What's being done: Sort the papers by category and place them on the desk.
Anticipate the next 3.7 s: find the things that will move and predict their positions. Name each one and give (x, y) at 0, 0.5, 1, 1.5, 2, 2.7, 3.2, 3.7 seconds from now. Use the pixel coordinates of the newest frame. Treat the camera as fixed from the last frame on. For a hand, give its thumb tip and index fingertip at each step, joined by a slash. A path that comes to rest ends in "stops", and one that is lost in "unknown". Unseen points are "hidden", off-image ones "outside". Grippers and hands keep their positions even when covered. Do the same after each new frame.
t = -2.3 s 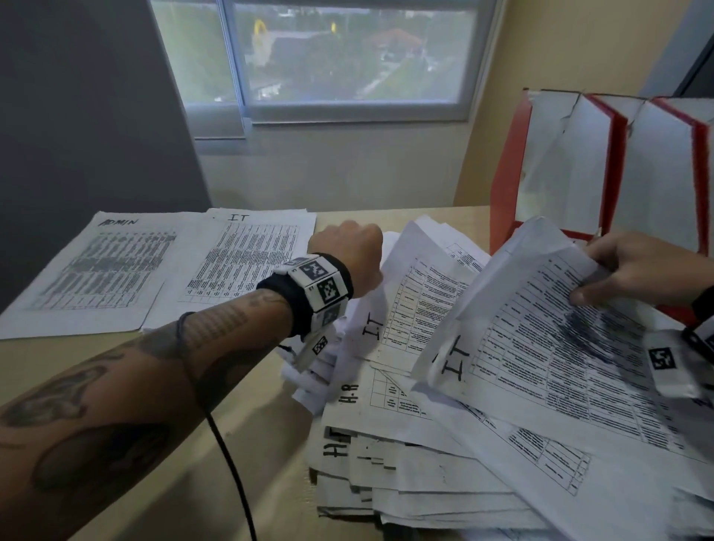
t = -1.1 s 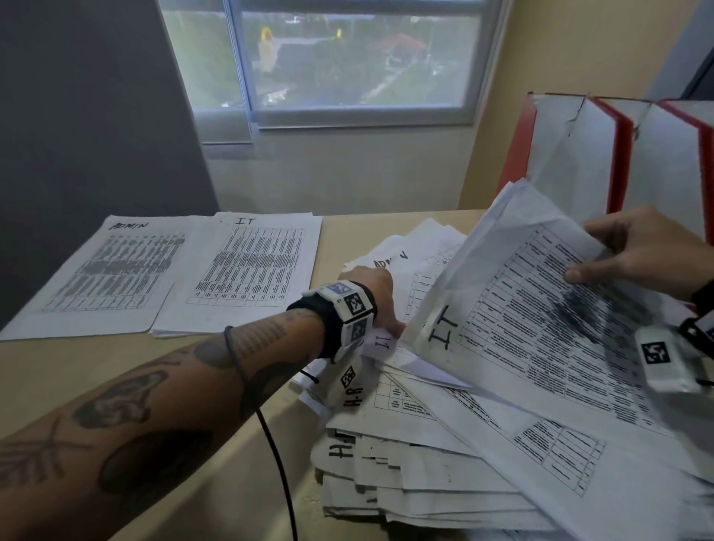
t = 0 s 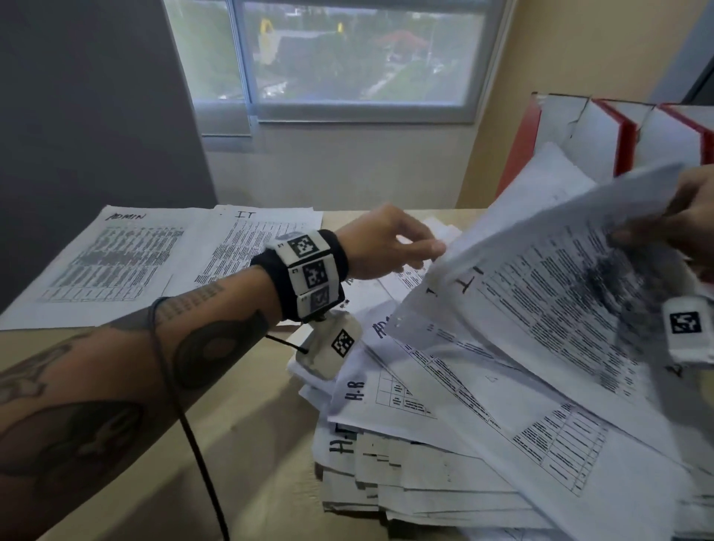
IT papers with ink smudge: (586, 301) (574, 289) (559, 275) (549, 154) (554, 156) (514, 183) (261, 213) (263, 263)
left hand: (439, 246)/(433, 258) (414, 296)/(424, 283) (481, 228)/(505, 184) (472, 160)/(461, 153) (482, 174)/(461, 181) (441, 218)/(424, 240) (220, 222)/(206, 232) (226, 270)/(185, 231)

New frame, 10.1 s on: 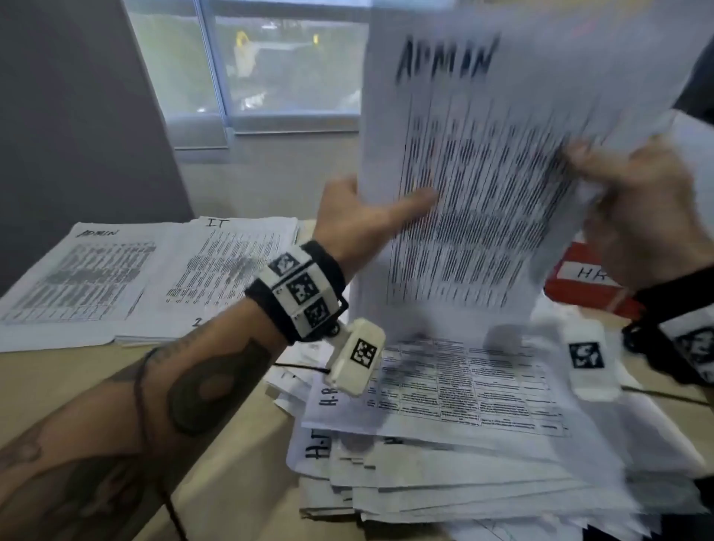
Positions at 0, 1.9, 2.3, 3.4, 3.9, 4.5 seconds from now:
ADMIN papers: (485, 190) hidden hidden (74, 285) stops
HR papers: (469, 396) (469, 396) (469, 396) (465, 252) (463, 276) (459, 267)

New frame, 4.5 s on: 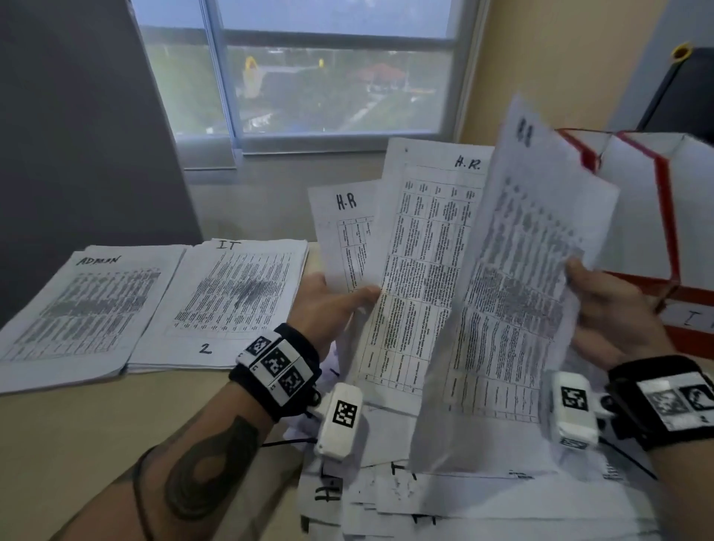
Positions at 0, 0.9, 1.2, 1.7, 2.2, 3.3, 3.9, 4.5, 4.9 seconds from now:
HR papers: (469, 290) (451, 299) (391, 223) (445, 203) (441, 219) outside outside stops
I.T papers with printed tables: hidden hidden (459, 373) (459, 373) (459, 373) (459, 373) (459, 373) (584, 372) (582, 415)
left hand: (378, 290)/(367, 282) (352, 188)/(399, 233) (344, 237)/(336, 241) (387, 228)/(375, 227) (400, 256)/(384, 274) (40, 465)/(28, 434) (269, 339)/(248, 333) (393, 353)/(373, 314) (379, 354)/(364, 347)
right hand: (568, 260)/(536, 252) (478, 235)/(491, 220) (447, 195)/(454, 176) (522, 181)/(530, 164) (480, 228)/(487, 221) (450, 395)/(434, 324) (462, 354)/(456, 301) (590, 320)/(581, 314) (574, 349)/(560, 322)

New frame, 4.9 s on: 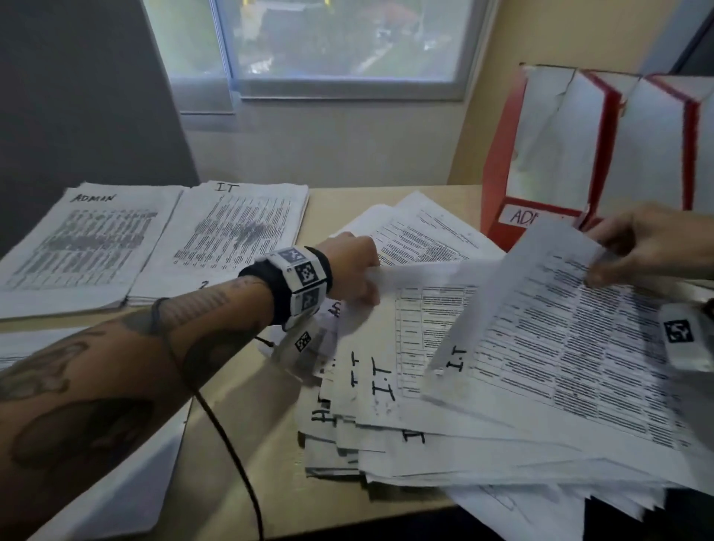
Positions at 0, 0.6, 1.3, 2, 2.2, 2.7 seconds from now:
I.T papers with printed tables: (575, 357) (579, 387) (581, 405) (533, 364) (573, 367) (590, 365)
left hand: (378, 298)/(364, 290) (389, 269)/(377, 260) (405, 330)/(407, 274) (434, 261)/(446, 264) (406, 273)/(401, 265) (395, 283)/(379, 264)
right hand: (576, 291)/(565, 267) (532, 328)/(518, 319) (523, 340)/(511, 333) (498, 299)/(492, 287) (546, 305)/(537, 263) (580, 304)/(574, 279)

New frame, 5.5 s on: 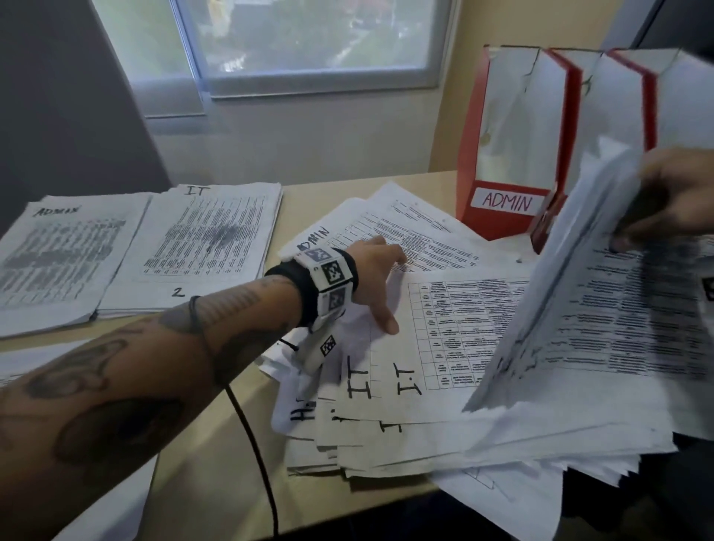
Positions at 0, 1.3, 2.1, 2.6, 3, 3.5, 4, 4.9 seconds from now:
I.T papers with printed tables: hidden (572, 297) (510, 225) (469, 179) (474, 116) (480, 115) (470, 157) (448, 144)

